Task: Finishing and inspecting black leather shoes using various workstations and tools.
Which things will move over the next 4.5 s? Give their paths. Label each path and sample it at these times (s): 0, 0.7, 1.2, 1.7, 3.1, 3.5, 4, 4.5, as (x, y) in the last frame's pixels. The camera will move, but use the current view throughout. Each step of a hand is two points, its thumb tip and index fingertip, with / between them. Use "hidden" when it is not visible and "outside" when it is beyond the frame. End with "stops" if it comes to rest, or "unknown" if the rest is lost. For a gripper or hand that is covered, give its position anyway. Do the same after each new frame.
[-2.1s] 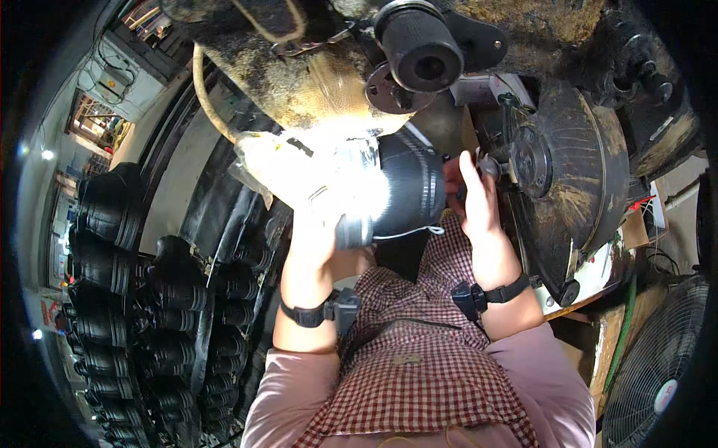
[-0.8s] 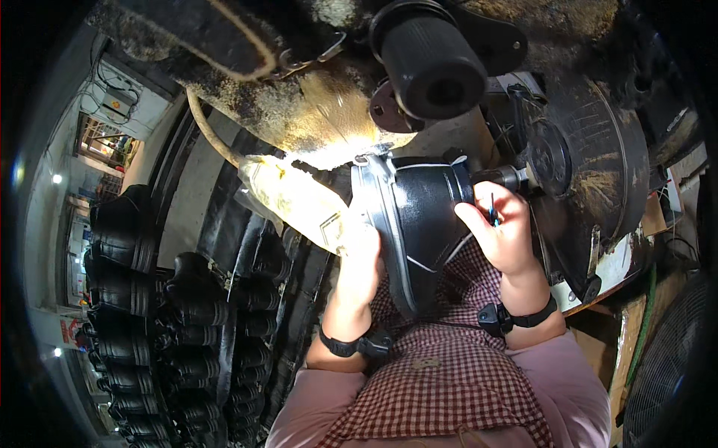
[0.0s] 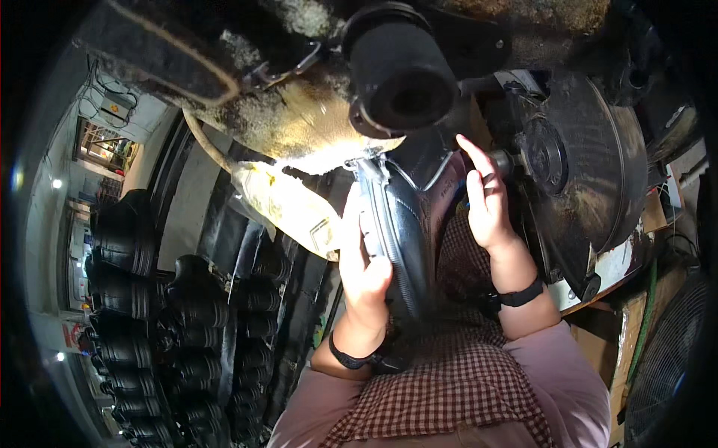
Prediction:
black leather boot: (409, 218) (411, 199) (417, 210) (425, 250) (394, 206) (316, 239) (305, 265) (294, 235)
blue thread snips: (487, 179) hidden hidden (480, 240) (499, 250) (453, 265) hidden hidden
left hand: (382, 252)/(366, 197) (367, 214)/(365, 167) (343, 160)/(369, 143) (377, 207)/(361, 182) (340, 207)/(358, 165) (317, 268)/(285, 235) (291, 282)/(316, 235) (287, 247)/(300, 229)
right hand: (469, 173)/(458, 150) (452, 156)/(440, 133) (462, 193)/(460, 182) (469, 229)/(457, 192) (494, 257)/(493, 232) (418, 259)/(428, 247) (375, 276)/(364, 263) (394, 269)/(385, 244)

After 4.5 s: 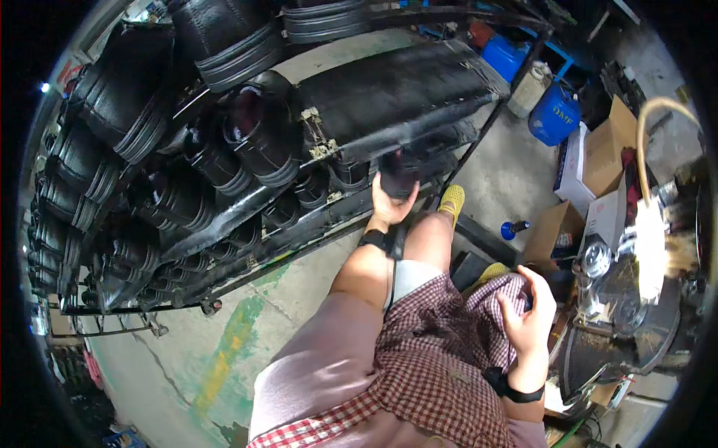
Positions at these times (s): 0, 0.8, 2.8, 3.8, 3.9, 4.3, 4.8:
wheeled shoe rack with solid shelves: (264, 168) (201, 197) (266, 50) outside (250, 1) outside outside
left hand: (377, 170)/(402, 168) (116, 291)/(104, 301) unknown
right hand: (507, 294)/(523, 272) (502, 61)/(493, 53) outside outside outside outside outside

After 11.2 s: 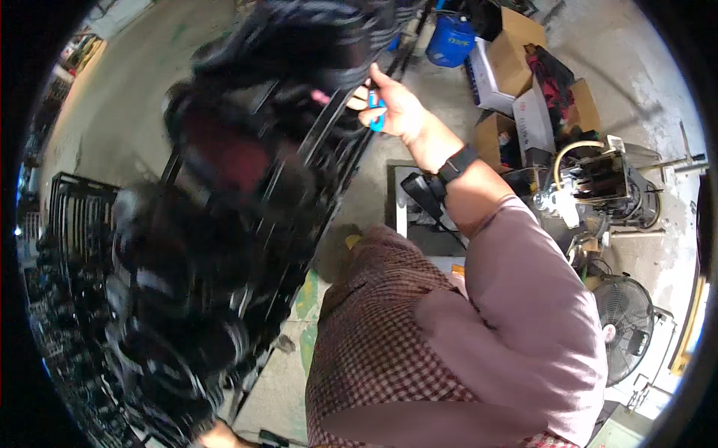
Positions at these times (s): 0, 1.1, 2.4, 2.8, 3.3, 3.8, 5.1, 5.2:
blue thread snips: (376, 112) (464, 236) (513, 263) (481, 253) (508, 222) (536, 198) (545, 206) (545, 204)
wheeled shoe rack with bar shelves: (241, 224) (297, 218) (302, 194) stops
black leather boot: hidden (307, 330) (293, 305) (460, 257) (477, 224) (514, 193) (520, 187) (519, 187)
left hand: (204, 406)/(195, 410) (230, 334)/(219, 340) (315, 293)/(307, 300) (470, 278)/(462, 288) (472, 241)/(474, 219) (518, 188)/(508, 170) (504, 180)/(500, 174) (504, 181)/(500, 175)
right hand: (372, 64)/(357, 78) (454, 225)/(444, 225) (505, 269)/(502, 268) (476, 263)/(472, 255) (500, 225)/(498, 226) (536, 183)/(531, 190) (532, 202)/(535, 194) (532, 201)/(535, 194)

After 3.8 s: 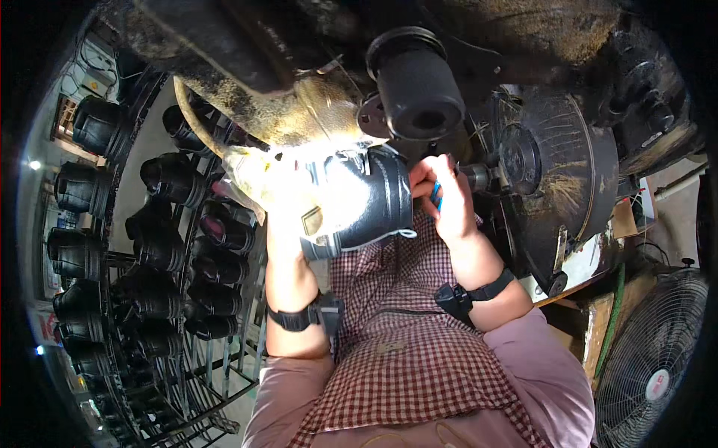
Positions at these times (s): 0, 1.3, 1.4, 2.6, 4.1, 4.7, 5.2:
blue thread snips: (436, 194) (453, 205) (454, 202) (469, 181) (448, 235) (450, 249) (451, 261)
black leather boot: (357, 204) (391, 185) (391, 185) (385, 223) (404, 231) (403, 238) (387, 216)
left hand: (288, 201)/(298, 170) (320, 188)/(333, 178) (322, 190)/(334, 179) (368, 245)/(339, 183) (338, 163)/(341, 141) (375, 265)/(355, 205) (340, 196)/(328, 156)
right hand: (424, 163)/(418, 181) (408, 208)/(414, 188) (409, 206)/(416, 187) (454, 168)/(441, 149) (446, 229)/(443, 194) (464, 212)/(439, 196) (459, 217)/(436, 190)

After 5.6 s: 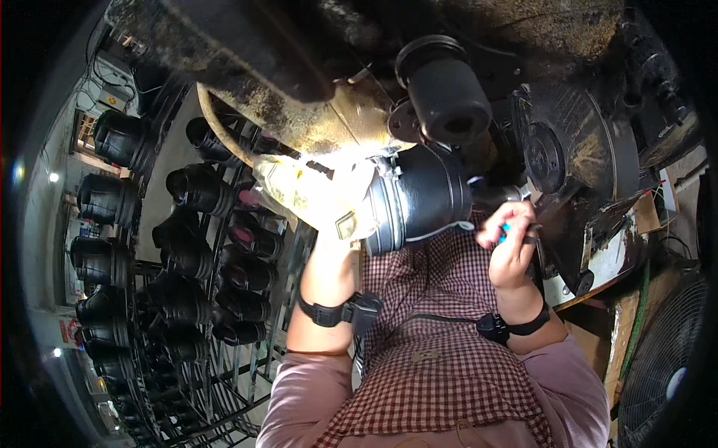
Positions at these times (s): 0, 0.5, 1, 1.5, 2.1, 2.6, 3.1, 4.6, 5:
blue thread snips: (505, 233) (464, 262) (419, 245) (425, 269) (410, 273) (391, 308) (426, 267) (482, 197) (489, 203)
black leather boot: (415, 199) (333, 230) (325, 239) (336, 337) (244, 362) (234, 363) stops
black leather boot: (239, 333) (239, 333) (239, 333) (239, 333) (239, 333) (250, 340) (370, 281) (415, 192) (415, 221)
left hand: (359, 209)/(358, 178) (315, 252)/(285, 221) (299, 284)/(286, 235) (305, 356)/(314, 344) (262, 369)/(260, 359) (249, 328)/(248, 339) (314, 302)/(336, 268) (360, 214)/(357, 190) (383, 226)/(368, 191)
right hand: (514, 216)/(496, 213) (431, 251)/(440, 238) (394, 251)/(390, 233) (418, 273)/(406, 260) (411, 275)/(396, 261) (378, 313)/(373, 305) (405, 291)/(414, 282) (441, 203)/(454, 198) (450, 200)/(482, 210)

